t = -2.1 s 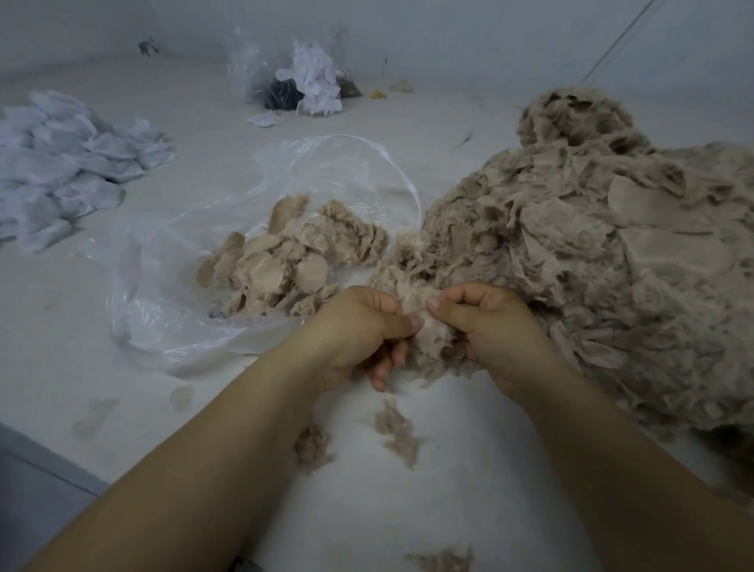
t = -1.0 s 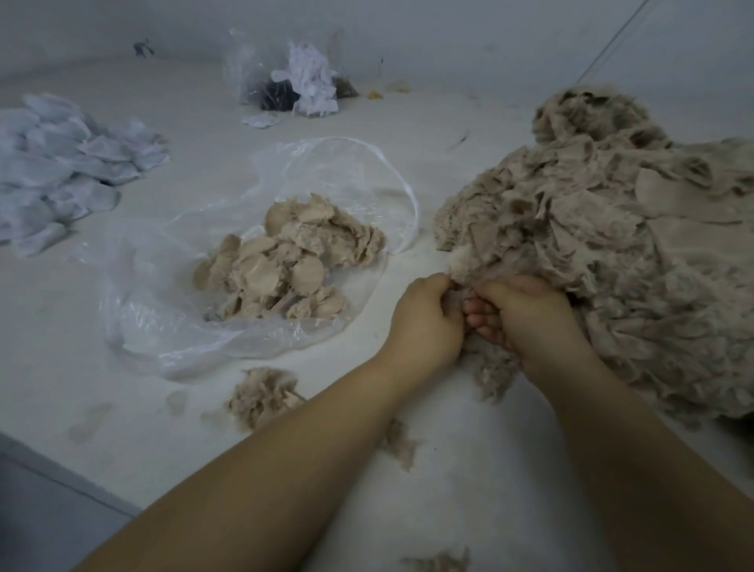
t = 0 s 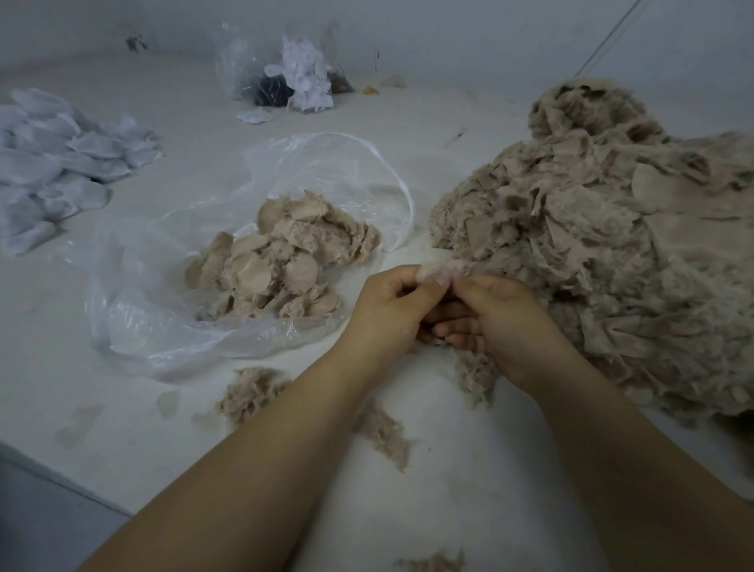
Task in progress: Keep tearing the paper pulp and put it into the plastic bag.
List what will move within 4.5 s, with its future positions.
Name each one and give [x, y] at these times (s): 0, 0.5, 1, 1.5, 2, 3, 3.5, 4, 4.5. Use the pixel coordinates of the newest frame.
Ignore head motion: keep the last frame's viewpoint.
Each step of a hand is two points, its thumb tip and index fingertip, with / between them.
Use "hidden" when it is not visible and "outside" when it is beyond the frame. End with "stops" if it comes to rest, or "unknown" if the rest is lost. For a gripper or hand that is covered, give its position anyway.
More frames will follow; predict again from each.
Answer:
clump of brown paper pulp: [454, 316] [448, 313] [453, 317] [453, 315] [443, 313] [441, 325] [437, 311] [434, 311] [430, 312]
left hand: [441, 275]/[443, 302] [432, 366]/[461, 326] [460, 297]/[425, 316] [415, 332]/[420, 341] [409, 314]/[406, 328] [426, 286]/[419, 307] [451, 298]/[424, 344] [430, 342]/[417, 348] [439, 327]/[399, 355]
right hand: [449, 265]/[429, 293] [446, 287]/[437, 298] [442, 287]/[434, 303] [453, 284]/[441, 294] [451, 263]/[438, 306] [424, 316]/[425, 323] [432, 287]/[430, 302] [429, 295]/[440, 311] [421, 308]/[428, 317]

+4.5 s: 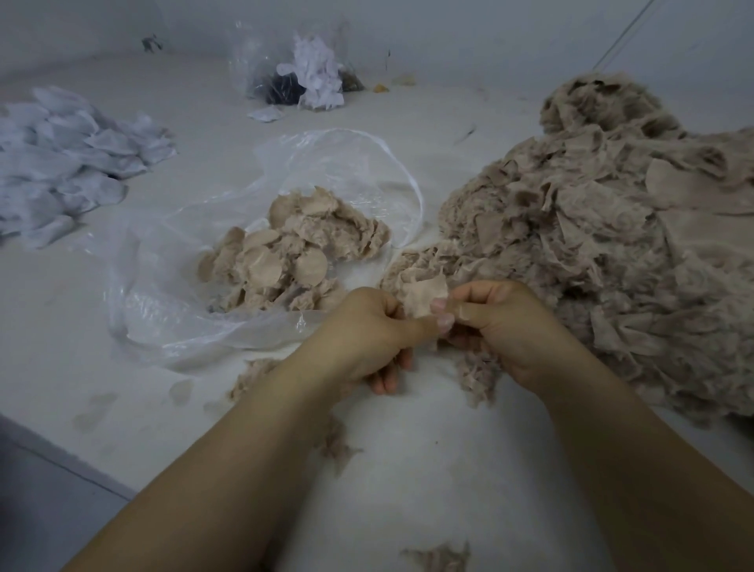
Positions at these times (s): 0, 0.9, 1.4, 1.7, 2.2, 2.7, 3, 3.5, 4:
clump of brown paper pulp: [438, 307] [438, 296] [449, 314] [444, 322] [434, 316] [429, 322] [437, 314] [450, 302] [451, 314]
left hand: [447, 322]/[407, 349] [371, 252]/[378, 268] [426, 293]/[425, 290] [404, 303]/[426, 282] [379, 322]/[376, 313] [415, 306]/[401, 320] [413, 307]/[407, 301] [422, 280]/[427, 281] [442, 337]/[442, 300]
right hand: [429, 302]/[436, 312] [423, 326]/[431, 320] [432, 295]/[433, 303] [434, 293]/[423, 286] [439, 294]/[431, 297] [433, 297]/[431, 300] [435, 306]/[442, 313] [437, 302]/[443, 321] [442, 289]/[449, 314]

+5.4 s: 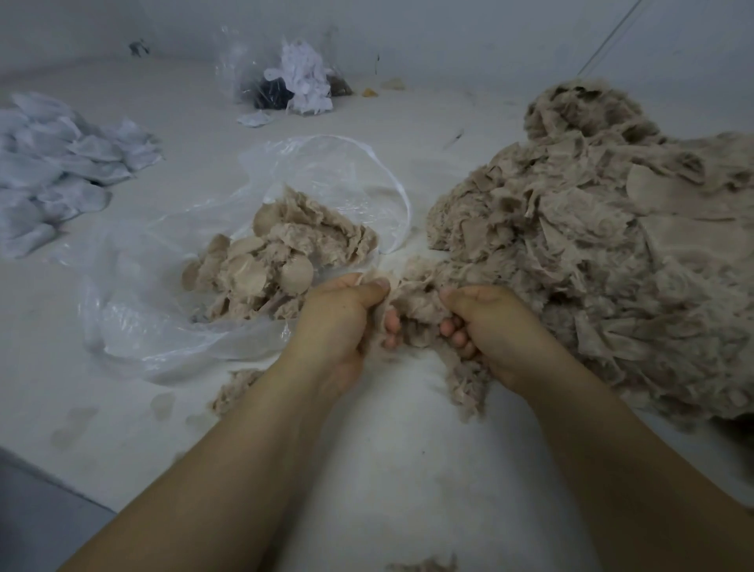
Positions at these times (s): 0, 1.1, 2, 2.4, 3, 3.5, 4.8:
left hand: [387, 287]/[392, 298] [417, 319]/[402, 318] [368, 278]/[380, 289] [449, 328]/[421, 355] [432, 313]/[394, 345] [427, 338]/[414, 354] [414, 334]/[397, 336]
right hand: [440, 290]/[443, 315] [436, 276]/[425, 310] [422, 296]/[435, 328] [425, 286]/[442, 327] [418, 303]/[446, 334] [427, 297]/[436, 331] [430, 286]/[429, 325]

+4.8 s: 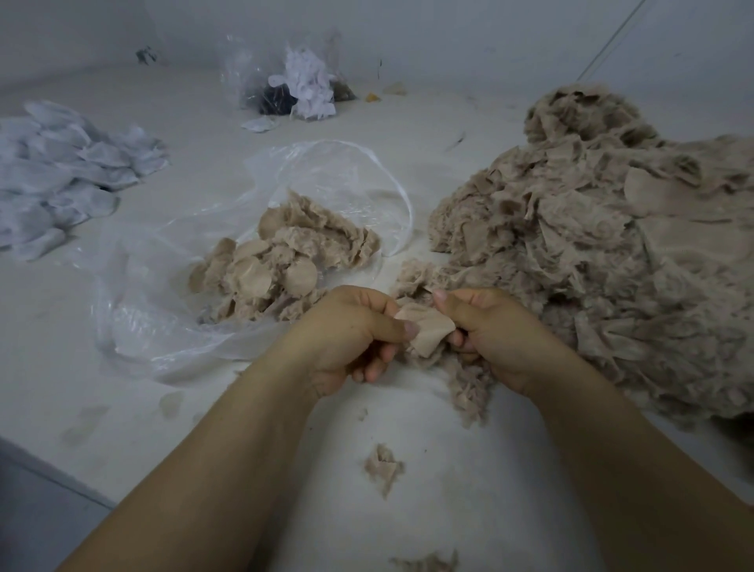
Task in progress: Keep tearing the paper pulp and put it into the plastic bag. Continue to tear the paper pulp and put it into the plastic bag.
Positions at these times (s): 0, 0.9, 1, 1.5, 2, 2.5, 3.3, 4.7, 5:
clump of brown paper pulp: [431, 324] [420, 329] [418, 326] [413, 325] [437, 339] [445, 338] [435, 329] stops
left hand: [416, 334]/[399, 336] [379, 287]/[383, 293] [368, 272]/[368, 279] [307, 252]/[317, 254] [412, 369]/[433, 371] [417, 320]/[414, 323] [430, 305]/[420, 310] [400, 297]/[403, 288] [412, 291]/[416, 284]
right hand: [432, 287]/[431, 326] [422, 308]/[406, 315] [416, 310]/[404, 317] [420, 308]/[405, 317] [431, 301]/[413, 310] [427, 308]/[409, 297] [427, 293]/[421, 296] [436, 302]/[432, 297] [432, 307]/[423, 297]

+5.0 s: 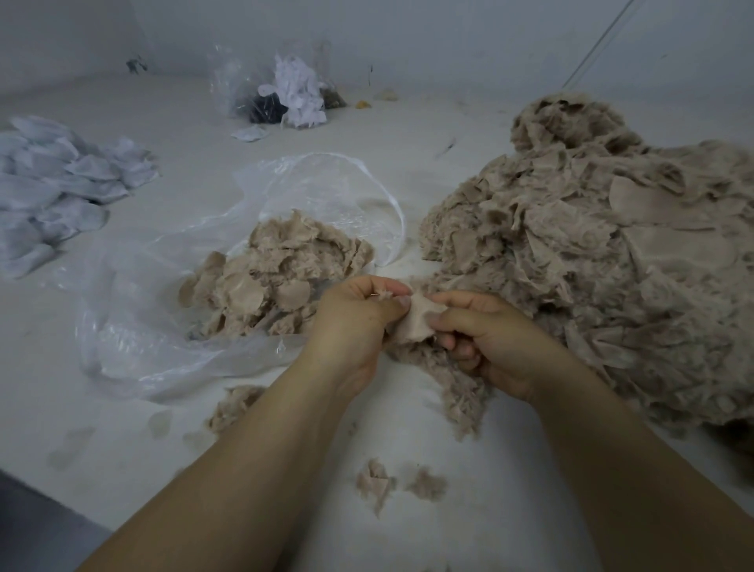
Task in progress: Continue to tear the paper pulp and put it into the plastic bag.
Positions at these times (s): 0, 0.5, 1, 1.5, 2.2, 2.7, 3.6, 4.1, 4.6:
left hand: [402, 303]/[405, 296] [396, 301]/[393, 292] [369, 288]/[363, 281] [395, 308]/[390, 295] [419, 303]/[416, 316] [432, 309]/[405, 333] [417, 373]/[402, 382] [405, 329]/[392, 350] [332, 236]/[342, 245]
right hand: [422, 318]/[413, 309] [419, 322]/[425, 311] [437, 317]/[450, 323] [451, 320]/[464, 312] [437, 303]/[450, 322] [429, 320]/[452, 334] [433, 307]/[460, 328] [435, 307]/[459, 334] [435, 307]/[419, 331]

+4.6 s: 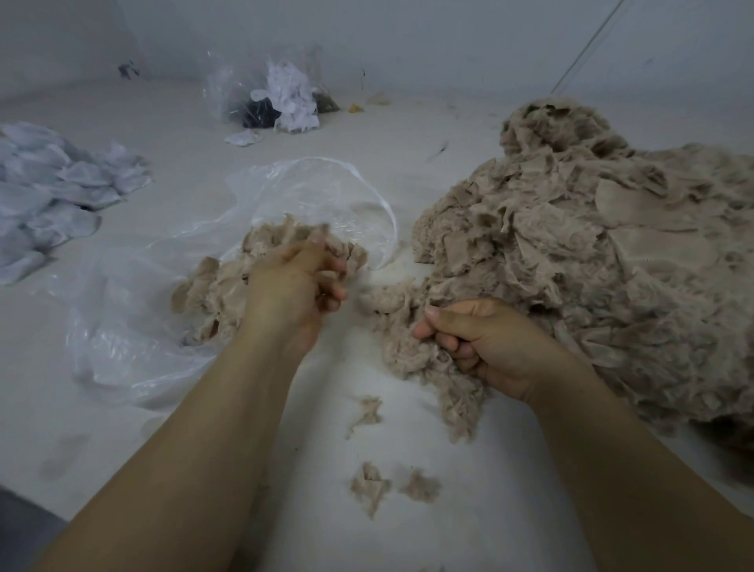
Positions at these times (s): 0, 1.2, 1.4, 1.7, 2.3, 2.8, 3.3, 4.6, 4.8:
clump of brown paper pulp: [419, 344] [434, 351] [432, 347] [427, 347] [419, 346] [426, 350] [429, 347] [424, 352] [420, 349]
left hand: [325, 241]/[335, 249] [415, 294]/[421, 304] [396, 286]/[405, 293] [385, 290]/[388, 293] [369, 285]/[379, 278] [415, 283]/[413, 293] [384, 294]/[379, 307] [416, 299]/[424, 299] [406, 271]/[398, 291]
right hand: [427, 310]/[412, 334] [421, 320]/[430, 329] [426, 324]/[435, 331] [429, 325]/[448, 340] [423, 323]/[451, 341] [422, 308]/[438, 326] [439, 300]/[457, 313] [423, 303]/[417, 309] [427, 308]/[426, 306]

